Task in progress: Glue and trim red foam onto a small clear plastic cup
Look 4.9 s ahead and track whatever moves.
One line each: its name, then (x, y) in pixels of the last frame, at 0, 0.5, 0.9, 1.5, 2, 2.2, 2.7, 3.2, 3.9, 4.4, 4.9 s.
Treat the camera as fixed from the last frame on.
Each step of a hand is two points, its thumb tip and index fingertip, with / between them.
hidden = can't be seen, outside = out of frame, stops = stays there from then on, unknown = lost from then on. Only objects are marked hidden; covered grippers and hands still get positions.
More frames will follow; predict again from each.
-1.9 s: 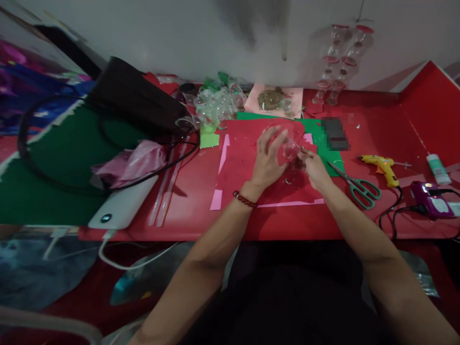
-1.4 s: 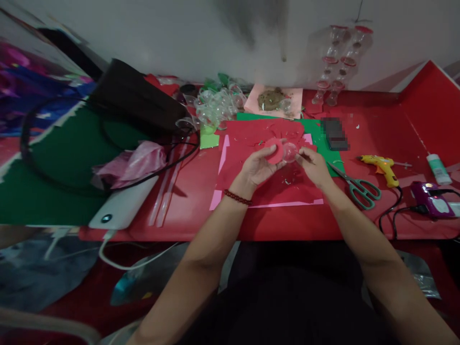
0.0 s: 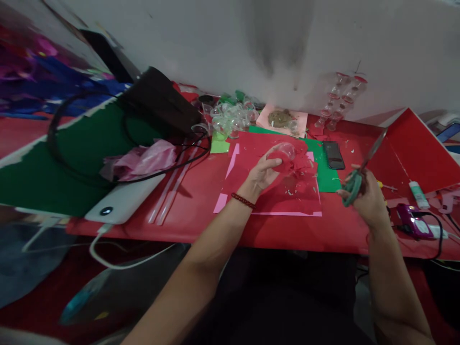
clear plastic hourglass cup with red foam ends: (282, 156) (279, 157) (280, 159) (281, 161) (279, 162) (279, 162) (276, 165) (279, 168) (281, 171) (280, 175) (275, 155)
green-handled scissors: (362, 172) (323, 163) (315, 170) (310, 172) (311, 173) (313, 174) (313, 177) (314, 174) (313, 177) (316, 180) (321, 171)
left hand: (281, 160)/(281, 140) (277, 157)/(278, 143) (276, 158)/(278, 151) (278, 159)/(285, 148) (278, 159)/(280, 141) (275, 165)/(280, 144) (268, 172)/(278, 154) (272, 177)/(283, 155) (275, 186)/(286, 161) (276, 191)/(288, 168) (270, 151)/(279, 146)
right hand: (338, 189)/(348, 168) (312, 169)/(314, 164) (300, 181)/(309, 164) (298, 180)/(301, 168) (302, 180)/(302, 172) (304, 181)/(302, 174) (312, 183)/(304, 178) (305, 184)/(308, 170) (306, 185)/(305, 174) (314, 184)/(308, 178) (310, 178)/(314, 165)

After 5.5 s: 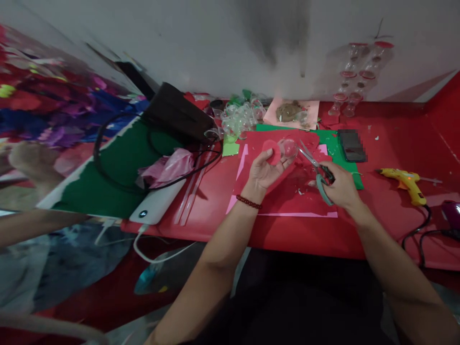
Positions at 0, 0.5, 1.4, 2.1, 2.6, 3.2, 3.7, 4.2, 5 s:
clear plastic hourglass cup with red foam ends: (281, 150) (285, 154) (284, 155) (284, 155) (280, 149) (288, 158) (296, 167) (301, 161) (295, 171)
green-handled scissors: (318, 170) (317, 169) (318, 169) (322, 172) (325, 166) (372, 195) stops
left hand: (273, 148)/(281, 142) (279, 152)/(290, 144) (279, 149)/(287, 138) (277, 148)/(285, 136) (268, 142)/(280, 141) (286, 148)/(287, 151) (298, 152)/(295, 159) (293, 148)/(293, 158) (286, 148)/(292, 160)
right hand: (310, 178)/(316, 167) (309, 177)/(314, 166) (310, 176)/(312, 167) (316, 176)/(315, 176) (316, 173)/(322, 162) (375, 200)/(374, 191) (294, 172)/(300, 169) (298, 166)/(302, 156) (299, 169)/(298, 149)

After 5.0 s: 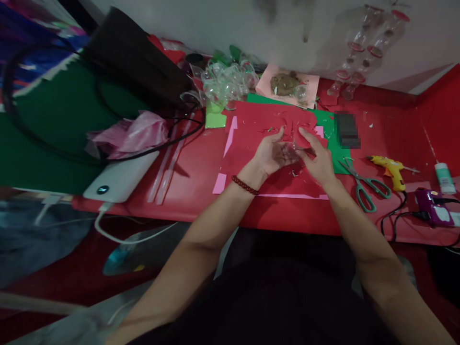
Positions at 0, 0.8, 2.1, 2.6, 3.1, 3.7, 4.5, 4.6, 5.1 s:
clear plastic hourglass cup with red foam ends: (291, 151) (289, 155) (294, 146) (370, 102) (367, 91) stops
small clear plastic cup: (300, 92) (300, 92) (300, 92) (300, 92) (300, 92) (300, 92) (300, 92) (303, 95) (292, 106)
left hand: (283, 126)/(289, 140) (280, 126)/(286, 141) (280, 123)/(294, 132) (277, 131)/(277, 134) (269, 128)/(270, 131) (291, 131)/(279, 139) (269, 115)/(269, 135) (270, 117)/(271, 135) (277, 115)/(280, 114)
right hand: (296, 150)/(296, 128) (296, 152)/(293, 130) (297, 148)/(305, 123) (356, 109)/(377, 87) (364, 99)/(374, 84) (379, 105)/(386, 94) (309, 112)/(306, 105) (303, 104)/(305, 89) (290, 113)/(290, 116)

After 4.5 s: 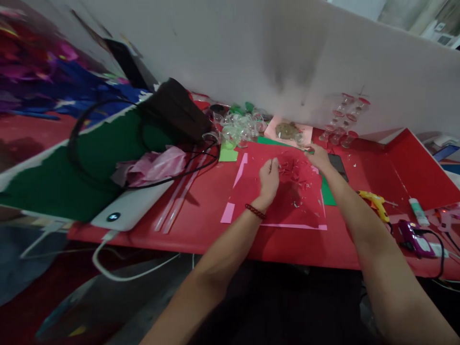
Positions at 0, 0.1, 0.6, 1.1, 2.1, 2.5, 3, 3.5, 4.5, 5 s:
small clear plastic cup: (300, 139) (300, 141) (295, 150) (299, 178) (303, 183) (304, 179) (303, 178) (295, 172) (299, 177) (298, 178)
left hand: (276, 156)/(276, 171) (278, 157)/(277, 171) (283, 156)/(284, 154) (297, 167)/(298, 170) (302, 176)/(304, 174) (300, 178)/(302, 171) (299, 181)/(302, 169) (300, 179)/(292, 164) (302, 181)/(301, 166) (300, 179)/(300, 170)
right hand: (305, 153)/(303, 147) (300, 146)/(301, 136) (292, 155)/(292, 157) (304, 181)/(300, 173) (296, 185)/(296, 186) (299, 183)/(297, 187) (304, 183)/(295, 187) (300, 182)/(296, 187) stops

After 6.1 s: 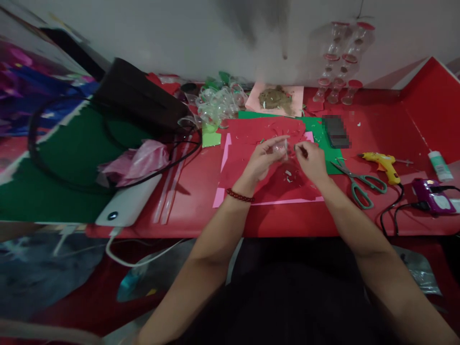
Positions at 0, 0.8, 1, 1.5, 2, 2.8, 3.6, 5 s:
small clear plastic cup: (281, 148) (284, 150) (281, 145) (278, 143) (279, 144) (265, 137) (275, 137) (281, 145)
yellow hot glue gun: (384, 163) (384, 163) (384, 163) (384, 163) (387, 163) (344, 132) (336, 137) (320, 143)
left hand: (286, 151)/(287, 139) (290, 156)/(291, 140) (286, 150)/(286, 135) (280, 148)/(279, 133) (278, 152)/(281, 133) (268, 135)/(261, 127) (269, 136)/(269, 133) (274, 141)/(279, 137)
right hand: (295, 149)/(292, 153) (283, 152)/(285, 157) (288, 148)/(291, 157) (362, 152)/(371, 148) (374, 161)/(391, 163) (307, 137)/(314, 137) (313, 146)/(308, 154) (308, 154)/(310, 164)

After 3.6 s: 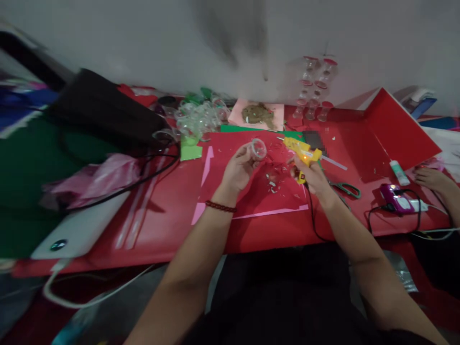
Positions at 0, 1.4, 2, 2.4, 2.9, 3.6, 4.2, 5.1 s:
small clear plastic cup: (257, 149) (264, 157) (258, 155) stops
yellow hot glue gun: (303, 153) (292, 158) (289, 158) (286, 160) (283, 161) (269, 165) (273, 165) (275, 167)
left hand: (252, 149)/(252, 145) (256, 154)/(261, 149) (250, 148)/(257, 145) (247, 146)/(253, 147) (245, 145)/(252, 146) (245, 143)/(252, 145) (245, 142)/(249, 147) (250, 146)/(251, 147)
right hand: (292, 158)/(289, 165) (288, 165)/(291, 174) (284, 166)/(291, 175) (282, 168)/(290, 176) (283, 168)/(290, 176) (282, 169)/(290, 177) (279, 171)/(290, 180) (277, 177)/(286, 184)

